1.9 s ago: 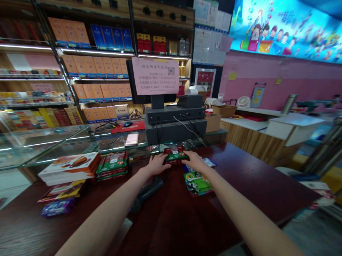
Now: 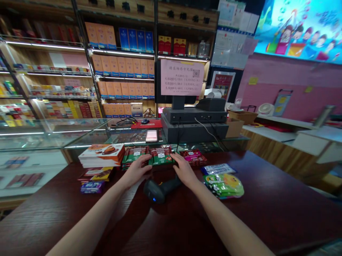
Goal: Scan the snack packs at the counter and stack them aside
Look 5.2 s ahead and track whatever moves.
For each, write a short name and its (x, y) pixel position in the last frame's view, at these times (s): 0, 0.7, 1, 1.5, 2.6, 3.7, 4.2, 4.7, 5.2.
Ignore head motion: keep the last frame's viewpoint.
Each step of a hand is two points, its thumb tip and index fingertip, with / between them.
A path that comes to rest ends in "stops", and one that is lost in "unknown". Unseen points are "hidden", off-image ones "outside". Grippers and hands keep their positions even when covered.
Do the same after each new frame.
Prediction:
green and brown snack pack: (161, 156) (152, 157) (151, 158) (151, 161) (152, 162) (144, 163) (138, 162) (137, 162) (135, 161)
black handheld barcode scanner: (161, 190) (161, 190) (161, 190) (161, 190) (161, 190) (161, 190) (161, 190) (160, 192) (160, 177)
left hand: (150, 166)/(153, 157) (142, 170)/(143, 157) (141, 169)/(141, 158) (139, 169)/(141, 163) (144, 171)/(144, 153) (138, 171)/(136, 153) (132, 170)/(129, 152) (131, 170)/(129, 152) (131, 169)/(126, 151)
right hand: (176, 167)/(169, 154) (165, 166)/(159, 155) (166, 166)/(159, 157) (165, 164)/(160, 158) (163, 160)/(164, 163) (164, 161)/(163, 159) (167, 183)/(162, 172) (170, 196)/(160, 181) (165, 183)/(160, 170)

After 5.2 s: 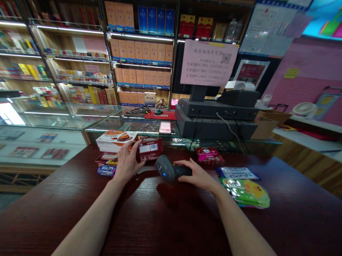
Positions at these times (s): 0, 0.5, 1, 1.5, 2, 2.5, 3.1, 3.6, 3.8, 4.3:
green and brown snack pack: (148, 151) (148, 150) (148, 150) (148, 151) (149, 151) (154, 153) (162, 157) (164, 156) (164, 154) (165, 151)
black handheld barcode scanner: (171, 170) (171, 165) (170, 167) (168, 182) stops
left hand: (143, 158)/(140, 141) (143, 158)/(140, 140) (143, 157)/(140, 140) (143, 158)/(140, 141) (143, 158)/(142, 141) (147, 159)/(147, 142) (153, 161)/(155, 144) (156, 163)/(155, 142) (155, 160)/(155, 143) (153, 157)/(155, 146)
right hand: (179, 179)/(173, 165) (177, 174)/(173, 160) (176, 177)/(172, 163) (177, 191)/(170, 171) (178, 193)/(170, 177) (178, 165)/(175, 158) (173, 161)/(173, 158) (174, 159)/(176, 162) (175, 157)/(177, 160) (172, 160)/(177, 150)

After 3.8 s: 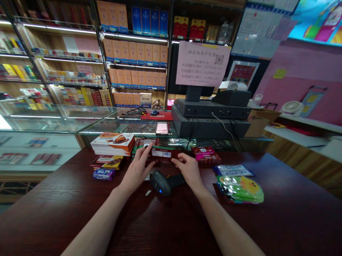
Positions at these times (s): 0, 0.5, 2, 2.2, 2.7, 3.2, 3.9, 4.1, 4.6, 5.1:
green and brown snack pack: (161, 155) (163, 152) (146, 145) stops
left hand: (153, 161)/(152, 144) (151, 159)/(152, 148) (136, 154)/(138, 150) (135, 154)/(138, 148) (135, 154)/(138, 148) (135, 154)/(138, 147) (139, 156)/(143, 148) (141, 157)/(146, 150) (147, 159)/(154, 153) (163, 153)/(170, 149)
right hand: (172, 158)/(174, 161) (170, 161)/(175, 151) (153, 153)/(155, 143) (153, 153)/(155, 142) (153, 152)/(155, 142) (153, 153)/(155, 141) (165, 155)/(165, 145) (170, 156)/(170, 147) (183, 157)/(182, 148) (198, 157)/(196, 148)

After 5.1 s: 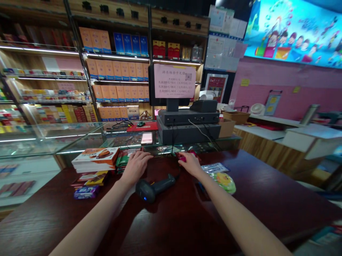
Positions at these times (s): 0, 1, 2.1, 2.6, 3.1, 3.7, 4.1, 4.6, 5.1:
pink and brown snack pack: (186, 155) (186, 157) (187, 158) (178, 158) (165, 157) (155, 158) (149, 159) (147, 159) (145, 163)
left hand: (146, 161)/(153, 157) (177, 163)/(181, 155) (180, 165)/(181, 160) (171, 165)/(174, 159) (156, 167)/(159, 157) (143, 170)/(146, 159) (137, 171)/(140, 160) (137, 173)/(138, 161) (133, 172)/(135, 164)
right hand: (180, 161)/(179, 153) (195, 160)/(194, 154) (194, 161)/(192, 159) (187, 163)/(183, 161) (176, 168)/(172, 157) (166, 170)/(161, 157) (162, 170)/(157, 158) (164, 166)/(157, 157) (162, 167)/(155, 162)

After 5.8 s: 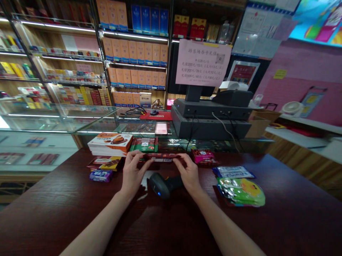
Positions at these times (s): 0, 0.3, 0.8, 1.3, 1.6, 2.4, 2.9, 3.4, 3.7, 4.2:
pink and brown snack pack: (161, 157) (161, 159) (163, 160) (160, 159) (160, 160) (151, 156) (144, 154) (142, 153) stops
black handheld barcode scanner: (164, 185) (164, 185) (164, 185) (164, 185) (164, 185) (164, 185) (164, 185) (165, 184) (165, 184) (168, 171)
left hand: (150, 159)/(146, 158) (151, 159)/(144, 147) (154, 163)/(156, 146) (153, 166)/(154, 145) (153, 166)/(154, 146) (146, 164)/(145, 145) (139, 162)/(137, 143) (137, 162)/(134, 143) stops
right hand: (175, 159)/(174, 157) (174, 158)/(175, 160) (176, 156)/(177, 158) (173, 156)/(175, 158) (173, 156)/(173, 157) (172, 160)/(171, 150) (173, 174)/(170, 161) (175, 194)/(167, 170) (173, 195)/(165, 175) (173, 180)/(169, 164)

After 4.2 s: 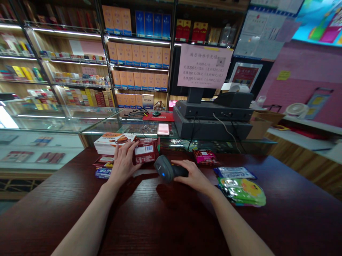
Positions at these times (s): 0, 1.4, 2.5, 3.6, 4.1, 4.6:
pink and brown snack pack: (144, 151) (145, 151) (152, 157) (161, 159) stops
black handheld barcode scanner: (170, 170) (169, 179) (167, 184) stops
left hand: (139, 160)/(138, 142) (140, 159)/(138, 142) (147, 164)/(148, 146) (153, 165)/(155, 146) (154, 165)/(155, 146) (151, 160)/(151, 149)
right hand: (174, 179)/(171, 163) (176, 190)/(170, 173) (175, 168)/(172, 162) (172, 163)/(174, 162) (173, 162)/(175, 162) (176, 159)/(177, 161)

